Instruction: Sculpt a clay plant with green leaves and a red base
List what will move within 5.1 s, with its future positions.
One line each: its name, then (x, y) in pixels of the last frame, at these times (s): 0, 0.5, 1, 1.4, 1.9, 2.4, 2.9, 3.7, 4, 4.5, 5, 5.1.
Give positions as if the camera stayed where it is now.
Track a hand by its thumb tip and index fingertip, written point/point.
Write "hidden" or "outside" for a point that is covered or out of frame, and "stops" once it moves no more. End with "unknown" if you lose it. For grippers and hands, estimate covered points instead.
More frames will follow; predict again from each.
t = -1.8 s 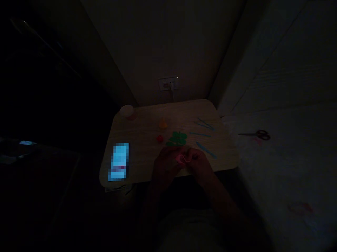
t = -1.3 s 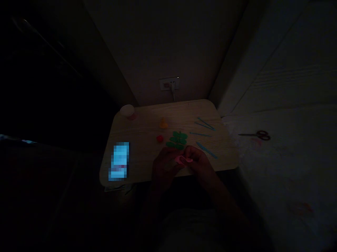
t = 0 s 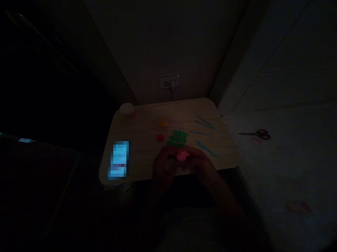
pink-red clay lump: (182, 156) (182, 158) (182, 156) (181, 154) (179, 159) (180, 162) (184, 158) (180, 157) (177, 160) (176, 162) (180, 163) (181, 163)
left hand: (182, 159)/(182, 153) (182, 158)/(183, 153) (183, 162)/(183, 150) (181, 161)/(181, 148) (183, 162)/(182, 156) (183, 163)/(183, 158) (188, 165)/(191, 154) (185, 162)/(185, 154) (183, 164)/(180, 160) (184, 165)/(180, 162) (185, 166)/(191, 160) (187, 168)/(191, 158)
right hand: (188, 165)/(182, 155) (177, 158)/(176, 154) (178, 158)/(188, 160) (182, 155)/(180, 149) (183, 162)/(176, 156) (175, 169)/(173, 162) (178, 161)/(177, 161) (184, 155)/(178, 157) (183, 157)/(177, 160) (180, 163)/(171, 159) (182, 163)/(174, 164) (182, 163)/(175, 164)

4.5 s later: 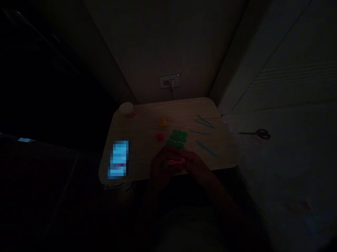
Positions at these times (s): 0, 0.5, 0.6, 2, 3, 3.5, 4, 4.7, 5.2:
pink-red clay lump: (176, 162) (180, 163) (181, 163) (181, 158) (176, 154) (180, 154) (181, 157) (182, 159) (183, 158)
left hand: (184, 165)/(180, 162) (185, 166)/(191, 160) (187, 168)/(191, 157) (182, 162)/(184, 151) (176, 156)/(177, 152) (180, 158)/(182, 148) (180, 161)/(183, 153) (183, 160)/(184, 153) (186, 165)/(183, 147)
right hand: (180, 163)/(171, 159) (182, 163)/(173, 163) (182, 162)/(175, 163) (181, 158)/(177, 157) (182, 151)/(176, 151) (175, 159)/(175, 157) (178, 156)/(177, 161) (178, 159)/(174, 165) (180, 155)/(180, 164)

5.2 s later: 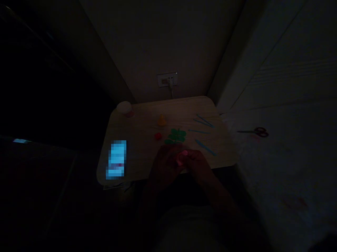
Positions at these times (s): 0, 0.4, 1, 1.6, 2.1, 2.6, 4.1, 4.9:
left hand: (184, 165)/(181, 146) (185, 166)/(183, 155) (184, 164)/(184, 154) (185, 167)/(185, 151) (186, 166)/(183, 152) (181, 161)/(181, 160) (186, 165)/(184, 151) (181, 158)/(183, 153)

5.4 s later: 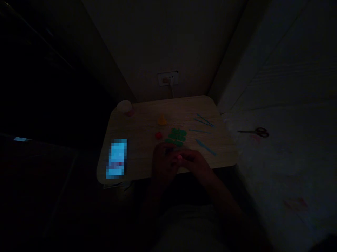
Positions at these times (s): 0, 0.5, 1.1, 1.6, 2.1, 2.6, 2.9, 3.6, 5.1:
left hand: (181, 157)/(183, 151) (187, 162)/(188, 151) (181, 160)/(181, 157) (186, 163)/(186, 151) (186, 165)/(185, 153) (182, 160)/(178, 154) (181, 157)/(180, 154) (183, 163)/(184, 150) (181, 162)/(179, 159)
right hand: (175, 159)/(172, 159) (178, 158)/(182, 160) (185, 153)/(176, 152) (183, 153)/(180, 159) (179, 157)/(183, 161) (183, 153)/(175, 156) (172, 161)/(173, 161) (180, 155)/(177, 158) (178, 159)/(170, 164)

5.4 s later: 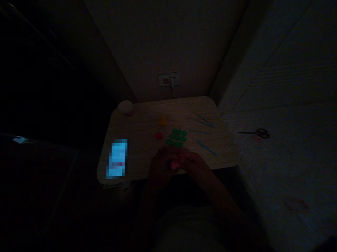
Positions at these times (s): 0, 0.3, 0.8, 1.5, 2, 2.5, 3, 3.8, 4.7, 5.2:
pink-red clay lump: (175, 164) (182, 162) (179, 159) (175, 159) (175, 159) (179, 161) (180, 160) (173, 159) (182, 160) (176, 161)
left hand: (183, 164)/(181, 163) (182, 168)/(186, 155) (180, 161)/(179, 160) (180, 161)/(180, 152) (179, 159)/(179, 156) (185, 165)/(185, 157) (183, 166)/(184, 154) (176, 158)/(167, 163) (184, 166)/(181, 147) (183, 164)/(179, 158)
right hand: (178, 159)/(172, 164) (178, 160)/(179, 164) (186, 151)/(181, 159) (173, 160)/(171, 162) (178, 158)/(171, 159) (174, 160)/(173, 165) (178, 157)/(179, 164) (177, 160)/(171, 158) (175, 159)/(179, 165) (183, 153)/(173, 164)

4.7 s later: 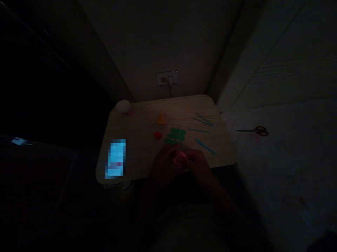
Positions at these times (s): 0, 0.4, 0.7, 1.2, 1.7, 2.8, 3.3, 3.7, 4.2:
pink-red clay lump: (180, 159) (175, 160) (173, 161) (175, 159) (175, 159) (179, 157) (173, 161) (178, 154) (177, 164)
left hand: (182, 165)/(179, 146) (182, 163)/(178, 157) (176, 159)/(169, 165) (180, 161)/(176, 152) (179, 159)/(178, 156) (181, 162)/(183, 152) (177, 156)/(175, 163) (182, 160)/(178, 149) (181, 169)/(183, 160)
right hand: (174, 158)/(178, 164) (181, 152)/(172, 163) (173, 160)/(169, 164) (173, 157)/(172, 163) (179, 154)/(171, 163) (177, 156)/(172, 161) (168, 162)/(168, 160) (174, 154)/(172, 158) (173, 162)/(173, 168)

